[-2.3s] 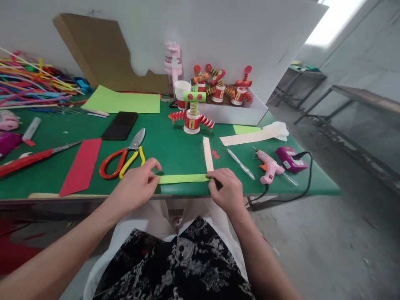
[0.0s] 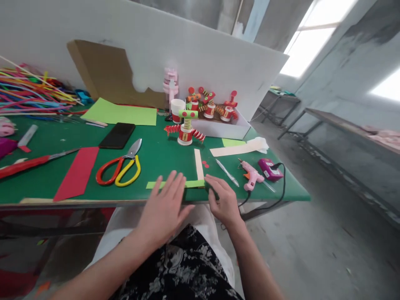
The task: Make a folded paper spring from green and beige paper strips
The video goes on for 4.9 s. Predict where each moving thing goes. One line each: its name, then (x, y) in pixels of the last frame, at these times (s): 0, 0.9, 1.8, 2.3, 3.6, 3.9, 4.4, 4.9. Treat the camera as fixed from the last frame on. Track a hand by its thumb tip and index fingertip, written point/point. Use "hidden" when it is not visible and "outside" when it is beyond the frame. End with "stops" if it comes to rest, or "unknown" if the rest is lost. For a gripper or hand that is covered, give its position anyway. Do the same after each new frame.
green paper strip: (186, 184) (171, 185) (183, 179) (167, 207) (140, 211) (138, 212) (142, 208) (174, 195)
beige paper strip: (199, 165) (199, 165) (186, 163) (205, 197) (194, 209) (160, 273) (139, 284) (141, 229)
left hand: (192, 203)/(184, 178) (166, 207)/(158, 185) (178, 181)/(180, 182) (165, 243)/(172, 234) (174, 242)/(167, 240) (177, 244)/(167, 239) (176, 245)/(167, 240) (174, 242)/(174, 231)
right hand: (212, 190)/(201, 178) (209, 194)/(195, 185) (190, 212)/(186, 211) (187, 220)/(184, 215) (169, 227)/(169, 234) (170, 229)/(168, 233) (167, 231)/(166, 233) (174, 227)/(176, 223)

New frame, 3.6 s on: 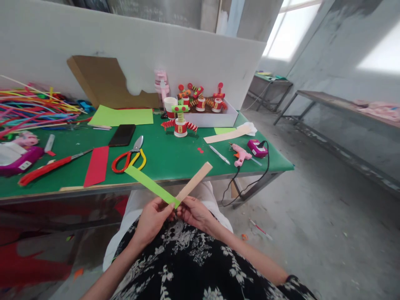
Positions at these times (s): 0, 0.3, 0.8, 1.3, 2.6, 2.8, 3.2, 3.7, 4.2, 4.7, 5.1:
green paper strip: (152, 185) (150, 185) (153, 182) (176, 171) (178, 177) (183, 213) (180, 172) (171, 177) (184, 227) (188, 223) (159, 206)
beige paper strip: (194, 182) (173, 226) (159, 232) (154, 198) (145, 205) (145, 205) (164, 196) (172, 203) (131, 208) (174, 193) (177, 163)
left hand: (180, 202)/(175, 204) (182, 202)/(175, 204) (181, 202)/(175, 204) (180, 202)/(180, 198) (172, 200)/(170, 198) (172, 199)/(171, 197) (162, 202)/(160, 207) (170, 195)/(171, 199) (173, 198)/(180, 200) (166, 194)/(176, 189) (183, 200)/(181, 190)
right hand: (176, 195)/(176, 201) (176, 195)/(175, 201) (174, 196)/(173, 201) (178, 192)/(180, 193) (174, 200)/(174, 203) (174, 198)/(174, 200) (180, 192)/(182, 196) (173, 198)/(175, 201) (176, 196)/(177, 199) (182, 190)/(185, 192) (184, 185)/(187, 185)

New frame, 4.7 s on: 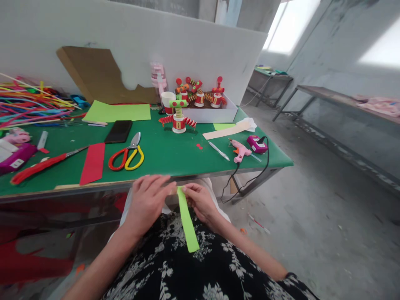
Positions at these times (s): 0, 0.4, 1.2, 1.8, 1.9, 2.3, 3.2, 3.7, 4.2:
green paper strip: (188, 220) (158, 204) (147, 196) (159, 186) (164, 194) (169, 200) (177, 170) (182, 154) (169, 165)
beige paper strip: (173, 190) (176, 160) (178, 170) (183, 167) (177, 170) (168, 178) (178, 217) (178, 189) (150, 198)
left hand: (165, 191)/(175, 186) (183, 197)/(180, 187) (176, 190)/(173, 197) (172, 194)/(169, 198) (168, 189)/(168, 191) (171, 191)/(170, 195) (170, 197)/(179, 193) (167, 193)/(169, 188) (173, 189)/(172, 191)
right hand: (181, 187)/(184, 189) (184, 182)/(186, 182) (175, 191)/(178, 194) (179, 188)/(179, 188) (176, 191)/(176, 192) (171, 196)/(171, 197) (177, 190)/(178, 196) (194, 173)/(196, 175) (176, 191)/(178, 189)

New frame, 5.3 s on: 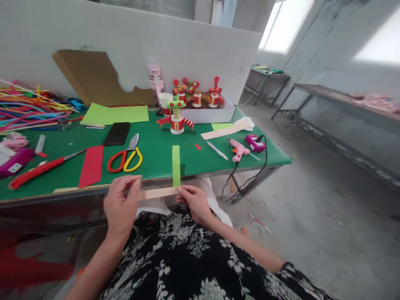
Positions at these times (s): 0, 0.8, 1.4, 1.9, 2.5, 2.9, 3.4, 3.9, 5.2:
green paper strip: (176, 166) (167, 184) (179, 220) (168, 198) (150, 203) (148, 200) (164, 195) (169, 201) (163, 167)
beige paper strip: (157, 193) (174, 193) (174, 193) (173, 164) (170, 176) (171, 178) (173, 175) (165, 186) (171, 194)
right hand: (176, 187)/(176, 188) (176, 192)/(172, 193) (177, 190)/(177, 193) (187, 178)/(188, 179) (173, 192)/(176, 193) (172, 195)/(175, 195) (173, 192)/(177, 193) (170, 196)/(173, 197) (182, 180)/(185, 180)

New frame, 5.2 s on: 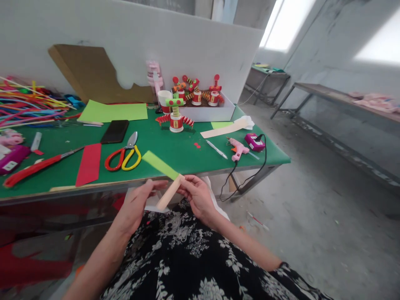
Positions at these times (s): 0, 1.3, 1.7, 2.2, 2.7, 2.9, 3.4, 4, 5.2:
green paper strip: (161, 165) (185, 200) (187, 203) (172, 197) (166, 199) (164, 203) (154, 210) (152, 216) (171, 195)
beige paper strip: (169, 193) (173, 190) (168, 183) (161, 175) (158, 180) (156, 182) (157, 181) (160, 182) (162, 185)
left hand: (153, 178)/(166, 184) (170, 191)/(180, 186) (169, 192)/(180, 187) (171, 184)/(169, 183) (173, 187)/(170, 186) (174, 188)/(169, 187) (175, 189)/(168, 187) (175, 193)/(173, 193) (172, 196)/(172, 199)
right hand: (180, 178)/(183, 179) (175, 183)/(178, 191) (177, 183)/(178, 191) (179, 181)/(182, 182) (173, 186)/(172, 185) (172, 187)/(171, 187) (170, 190)/(171, 191) (172, 190)/(172, 191) (171, 196)/(174, 195)

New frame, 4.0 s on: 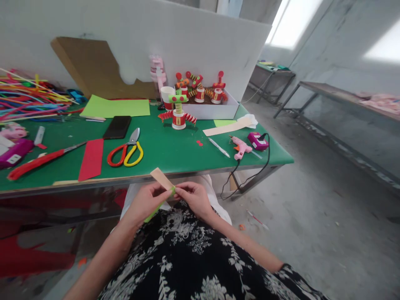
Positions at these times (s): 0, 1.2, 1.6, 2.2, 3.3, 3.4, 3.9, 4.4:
green paper strip: (154, 212) (173, 193) (173, 196) (172, 194) hidden hidden (176, 164) (176, 172)
beige paper strip: (162, 179) (164, 182) (171, 180) (171, 179) (176, 205) (177, 202) (173, 186) (161, 191)
left hand: (177, 191)/(175, 190) (174, 193)/(174, 196) (174, 195)/(173, 201) (172, 194)/(171, 191) (164, 195)/(179, 188) (162, 193)/(177, 185) (179, 198)/(181, 188) (176, 187)/(171, 191)
right hand: (174, 188)/(174, 188) (173, 193)/(176, 192) (175, 191)/(177, 193) (172, 194)/(175, 194) (175, 189)/(176, 190) (177, 187)/(178, 188) (182, 182)/(186, 182) (174, 188)/(176, 187)

